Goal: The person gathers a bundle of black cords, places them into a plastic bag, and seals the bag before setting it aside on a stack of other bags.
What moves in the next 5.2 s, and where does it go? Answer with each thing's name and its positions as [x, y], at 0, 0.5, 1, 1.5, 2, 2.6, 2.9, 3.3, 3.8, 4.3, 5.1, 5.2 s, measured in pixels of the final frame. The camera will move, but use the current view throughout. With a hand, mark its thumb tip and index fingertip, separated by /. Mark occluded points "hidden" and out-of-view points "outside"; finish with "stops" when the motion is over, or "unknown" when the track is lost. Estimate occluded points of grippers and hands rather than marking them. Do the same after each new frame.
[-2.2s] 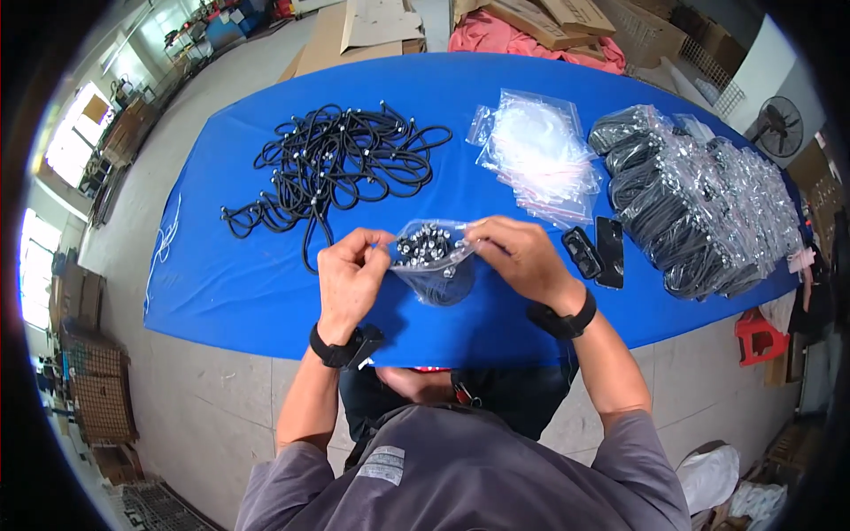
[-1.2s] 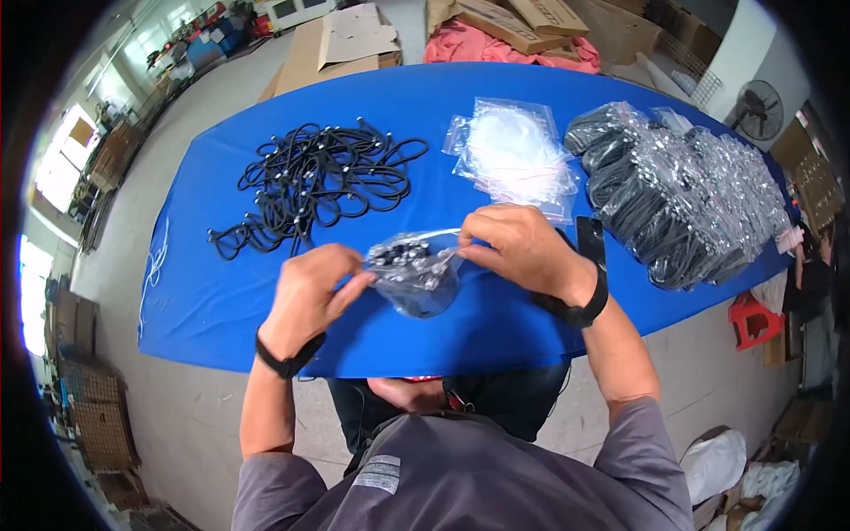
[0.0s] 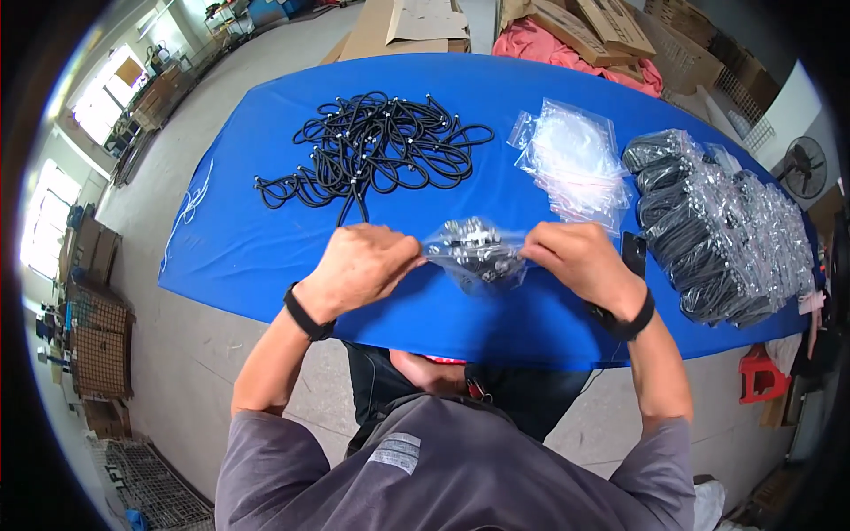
clear zip bag filled with black cords: [478, 258] [478, 268] [481, 272] [477, 275] [475, 270] [481, 267] [483, 268] [484, 267] [476, 268] [503, 288] stops
left hand: [420, 265]/[407, 258] [446, 269]/[431, 263] [457, 257]/[439, 252] [480, 264]/[478, 221] [463, 226]/[469, 217] [474, 240]/[473, 215] [479, 257]/[468, 210] [482, 278]/[463, 212] [471, 296]/[459, 231] [487, 306]/[479, 245] [487, 318]/[482, 248] [486, 317]/[481, 248]
right hand: [528, 256]/[539, 249] [505, 267]/[531, 256] [508, 262]/[535, 257] [500, 257]/[522, 246] [481, 263]/[503, 217] [482, 281]/[496, 234] [478, 279]/[499, 232] [478, 284]/[499, 228] [485, 307]/[506, 235] [532, 290]/[531, 258] [532, 298]/[532, 270] [533, 297]/[533, 271]

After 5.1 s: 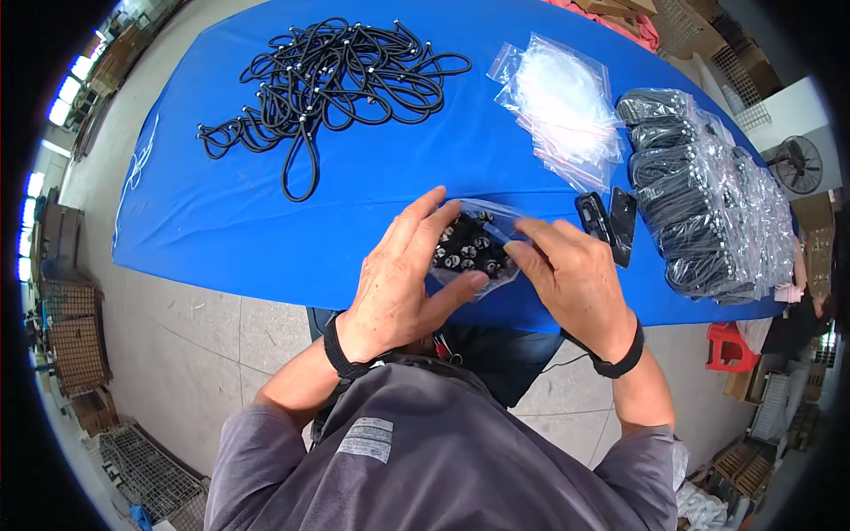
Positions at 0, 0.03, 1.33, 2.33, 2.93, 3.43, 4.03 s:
clear zip bag filled with black cords: [473, 248] [474, 247] [457, 253] [442, 244] stops
left hand: [457, 284]/[454, 200] [457, 283]/[453, 200] [437, 286]/[461, 229] [427, 280]/[442, 215] [425, 277]/[426, 201] [431, 282]/[429, 199] unknown
right hand: [514, 264]/[515, 229] [516, 262]/[517, 230] [500, 263]/[485, 234] [472, 253]/[474, 224] [462, 274]/[479, 231] [479, 256]/[468, 230] [476, 253]/[468, 209]

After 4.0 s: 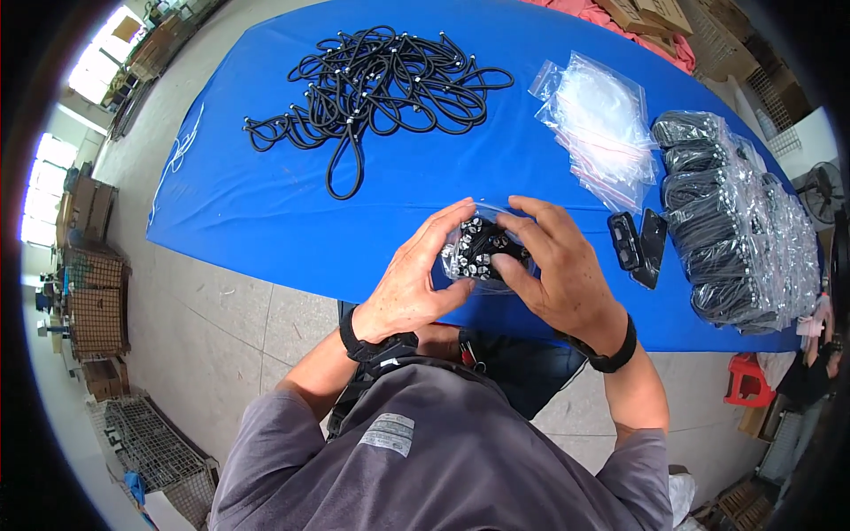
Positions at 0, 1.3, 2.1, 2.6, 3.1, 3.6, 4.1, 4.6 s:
right hand: [510, 261]/[506, 218] [486, 270]/[503, 243] [494, 264]/[507, 244] [494, 267]/[503, 238] [492, 277]/[511, 220] [556, 271]/[567, 244] [542, 253]/[550, 241] [551, 258]/[563, 243]

